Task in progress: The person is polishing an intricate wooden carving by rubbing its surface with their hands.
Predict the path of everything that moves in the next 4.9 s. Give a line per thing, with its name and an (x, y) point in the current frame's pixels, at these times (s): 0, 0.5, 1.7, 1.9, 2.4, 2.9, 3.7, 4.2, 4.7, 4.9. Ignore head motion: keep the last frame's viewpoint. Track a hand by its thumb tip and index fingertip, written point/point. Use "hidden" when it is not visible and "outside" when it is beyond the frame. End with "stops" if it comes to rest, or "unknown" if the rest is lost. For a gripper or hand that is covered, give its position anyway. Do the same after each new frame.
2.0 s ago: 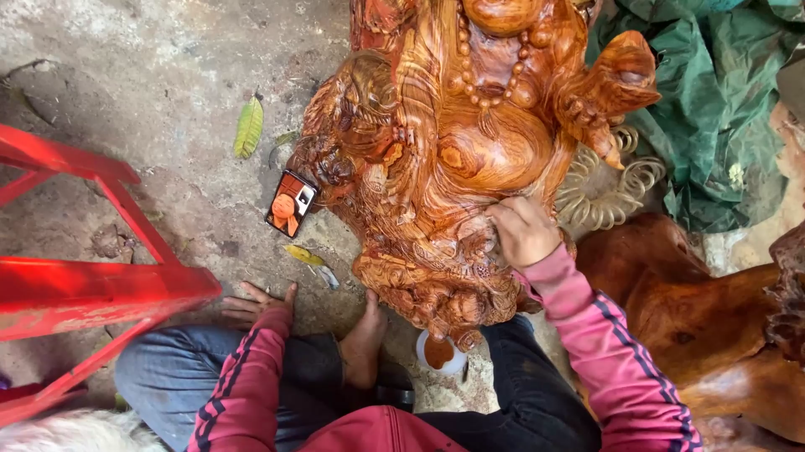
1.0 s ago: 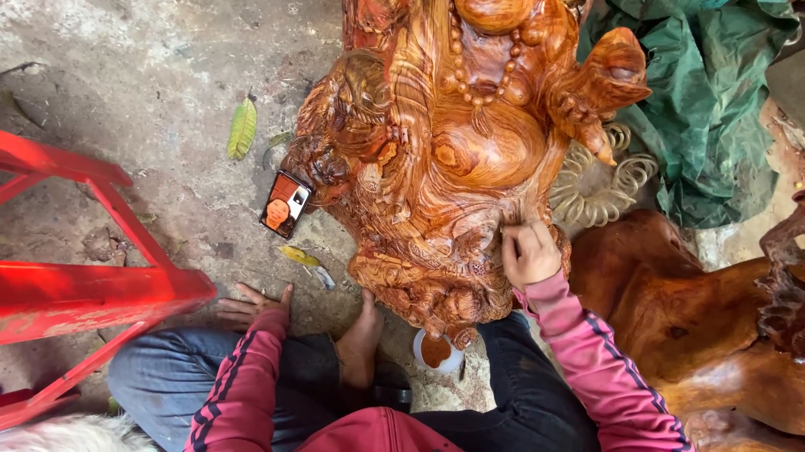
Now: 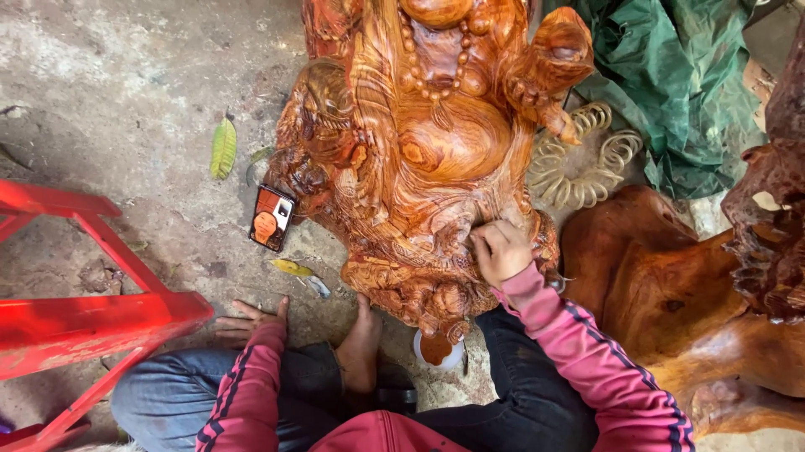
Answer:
small folded piece of sandpaper: (473, 230) (480, 223) (484, 231) (480, 226) (481, 236) (484, 239) (482, 231) (472, 226) (475, 228) (479, 247)
right hand: (474, 233)/(472, 234) (484, 223)/(485, 227) (487, 232)/(484, 238) (484, 228)/(482, 231) (486, 237)/(484, 241) (486, 242)/(486, 243) (486, 238)/(483, 238) (474, 228)/(474, 232) (476, 229)/(474, 231) (482, 244)/(483, 247)

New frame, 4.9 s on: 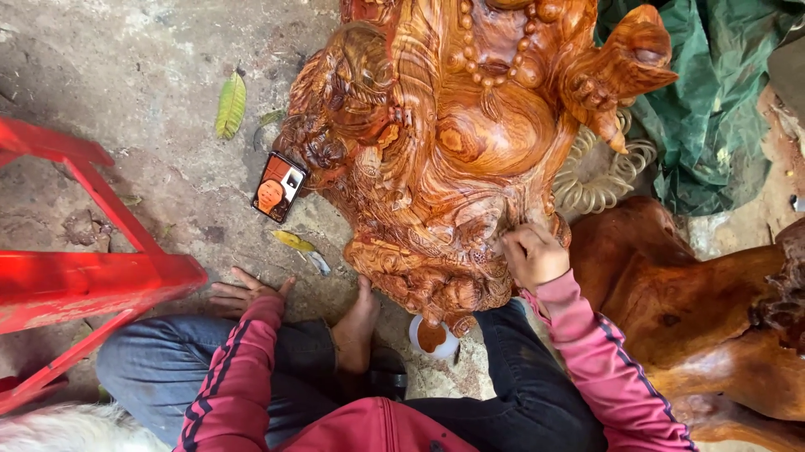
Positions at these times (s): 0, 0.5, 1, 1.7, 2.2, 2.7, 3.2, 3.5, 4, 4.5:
small folded piece of sandpaper: (502, 239) (517, 230) (520, 218) (489, 252) (450, 303) (447, 283) (462, 241) (470, 227) (473, 228) (452, 220)
left hand: (291, 278)/(230, 267) (291, 280)/(229, 271) (289, 278)/(228, 268) (292, 304)/(260, 276) (409, 351)/(412, 318) (441, 291)/(447, 274) (456, 244)/(457, 243) (464, 233)/(470, 230) (466, 237)/(471, 232) (449, 223)/(449, 218)
right hand: (505, 236)/(506, 240) (516, 234)/(519, 236) (521, 220)/(524, 221) (489, 252)/(492, 254) (451, 315)/(454, 316) (469, 304)/(458, 291) (486, 279)/(482, 264) (484, 282)/(479, 268) stops

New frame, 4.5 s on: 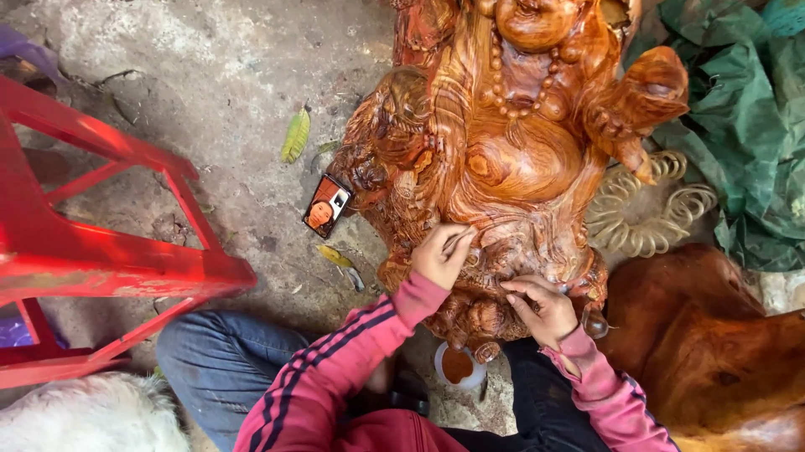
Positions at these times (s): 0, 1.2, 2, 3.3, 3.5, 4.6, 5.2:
small folded piece of sandpaper: (474, 232) (476, 250) (472, 250) (476, 244) (480, 239) (456, 240) (476, 230)
left hand: (471, 235)/(471, 230) (473, 251)/(469, 248) (462, 252)/(461, 251) (471, 244)/(469, 243) (474, 240)/(472, 241) (453, 241)/(454, 238) (466, 233)/(469, 230)

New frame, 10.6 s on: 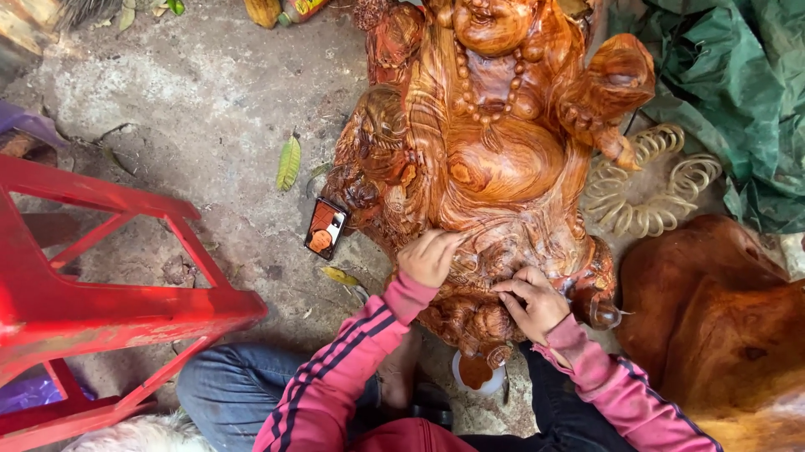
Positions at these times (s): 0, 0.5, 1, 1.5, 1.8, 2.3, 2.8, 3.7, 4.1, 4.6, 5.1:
small folded piece of sandpaper: (463, 235) (452, 240) (463, 234) (465, 234) (466, 233) (463, 234) (452, 240) (470, 253) (473, 253) (458, 254) (476, 253)
left hand: (457, 241)/(459, 237) (449, 243)/(448, 239) (459, 237)/(461, 231) (462, 238)/(463, 235) (462, 237)/(463, 231) (459, 238)/(459, 232) (449, 243)/(452, 240) (461, 252)/(466, 251) (455, 254)/(468, 249) (442, 260)/(455, 252) (458, 256)/(472, 249)

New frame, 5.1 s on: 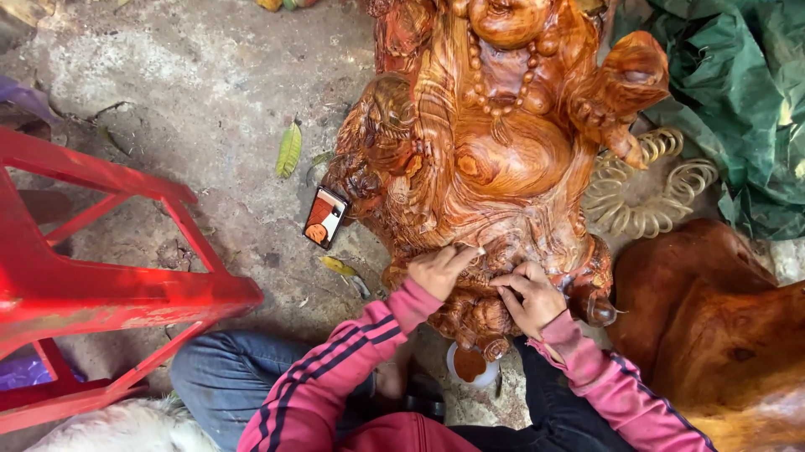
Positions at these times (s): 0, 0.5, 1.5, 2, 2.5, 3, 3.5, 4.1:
small folded piece of sandpaper: (479, 251) (483, 251) (463, 250) (468, 244) (465, 245) (468, 246) (468, 244) (464, 251)

